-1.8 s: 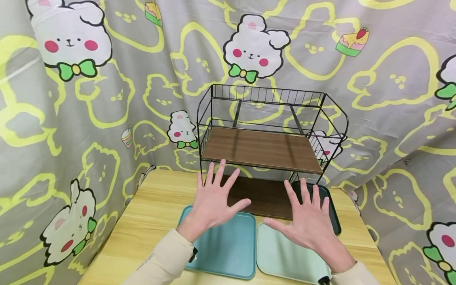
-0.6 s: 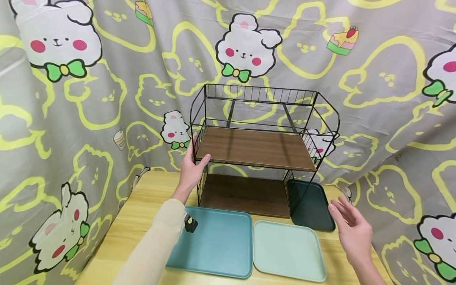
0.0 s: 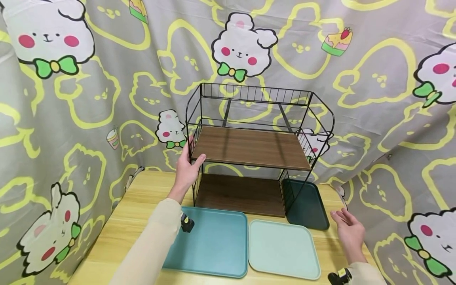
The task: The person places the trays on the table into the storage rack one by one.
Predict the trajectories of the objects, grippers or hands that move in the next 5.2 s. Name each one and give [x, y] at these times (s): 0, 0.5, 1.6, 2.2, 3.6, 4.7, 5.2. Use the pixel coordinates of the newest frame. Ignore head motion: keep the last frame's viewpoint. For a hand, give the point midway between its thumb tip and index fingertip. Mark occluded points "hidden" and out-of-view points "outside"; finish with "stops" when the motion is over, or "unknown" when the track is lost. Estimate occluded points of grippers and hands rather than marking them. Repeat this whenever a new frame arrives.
dark green tray: [305, 204] [305, 204] [302, 205] [305, 205] [330, 202] hidden hidden
right hand: [340, 212] [331, 217] [329, 224] [333, 220] [365, 221] unknown

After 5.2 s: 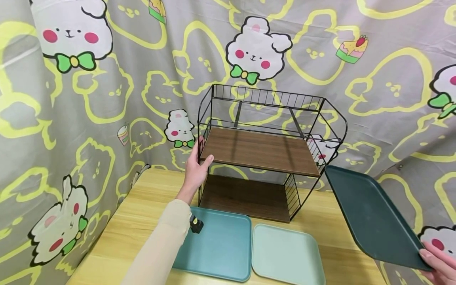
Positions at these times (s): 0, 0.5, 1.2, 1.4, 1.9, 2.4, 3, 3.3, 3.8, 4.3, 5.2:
dark green tray: hidden [342, 213] [308, 194] [302, 186] [297, 171] [293, 160] [292, 156] stops

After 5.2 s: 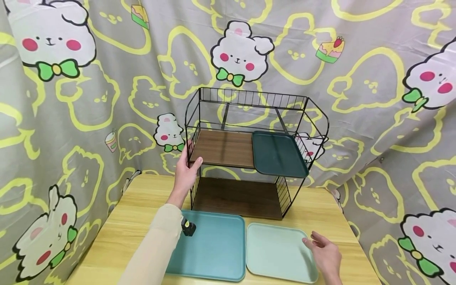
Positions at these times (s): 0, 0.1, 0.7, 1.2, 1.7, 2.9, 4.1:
pale mint tray: [281, 252] [281, 252] [281, 252] [281, 252] [282, 254] [284, 247] [272, 225]
right hand: [310, 237] [308, 236] [300, 230] [298, 232] [295, 234] [304, 225] [304, 211]

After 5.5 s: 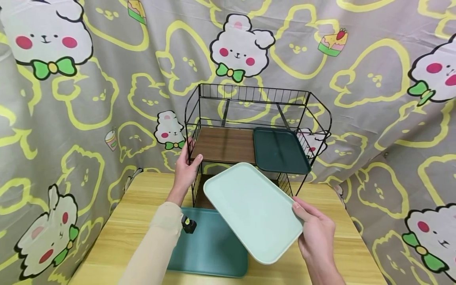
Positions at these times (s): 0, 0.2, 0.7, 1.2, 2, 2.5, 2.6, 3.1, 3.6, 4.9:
pale mint tray: [253, 211] [248, 204] [240, 193] [235, 185] [234, 179] [229, 170] [229, 168] [228, 161] [228, 161] [225, 144]
right hand: [295, 200] [290, 196] [281, 188] [274, 183] [272, 181] [263, 177] [262, 175] [256, 169] [249, 179] [244, 162]

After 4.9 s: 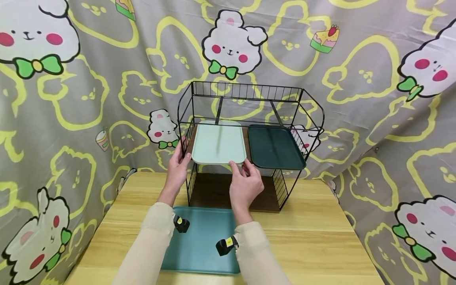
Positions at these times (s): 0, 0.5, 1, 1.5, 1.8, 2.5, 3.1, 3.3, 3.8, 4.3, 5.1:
large teal tray: [202, 239] [202, 239] [202, 239] [202, 239] [202, 239] [201, 240] [201, 240] [202, 239] [202, 238] [206, 239] [224, 232]
right hand: [238, 160] [242, 167] [250, 189] [249, 214] [247, 228] [241, 236] [244, 235] [245, 234] [245, 233] [250, 232] [267, 227]

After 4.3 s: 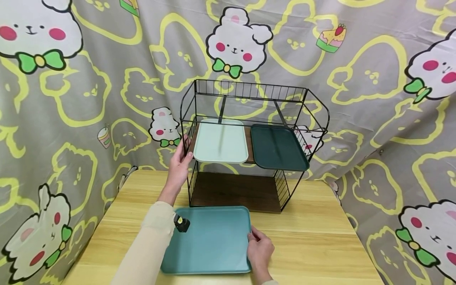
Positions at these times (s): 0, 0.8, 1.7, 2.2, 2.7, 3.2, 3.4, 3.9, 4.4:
large teal tray: [208, 239] [226, 232] [233, 204] [233, 195] stops
right hand: [251, 232] [269, 228] [273, 200] [272, 193] [270, 197] [270, 200] [270, 203] [266, 217] [264, 214]

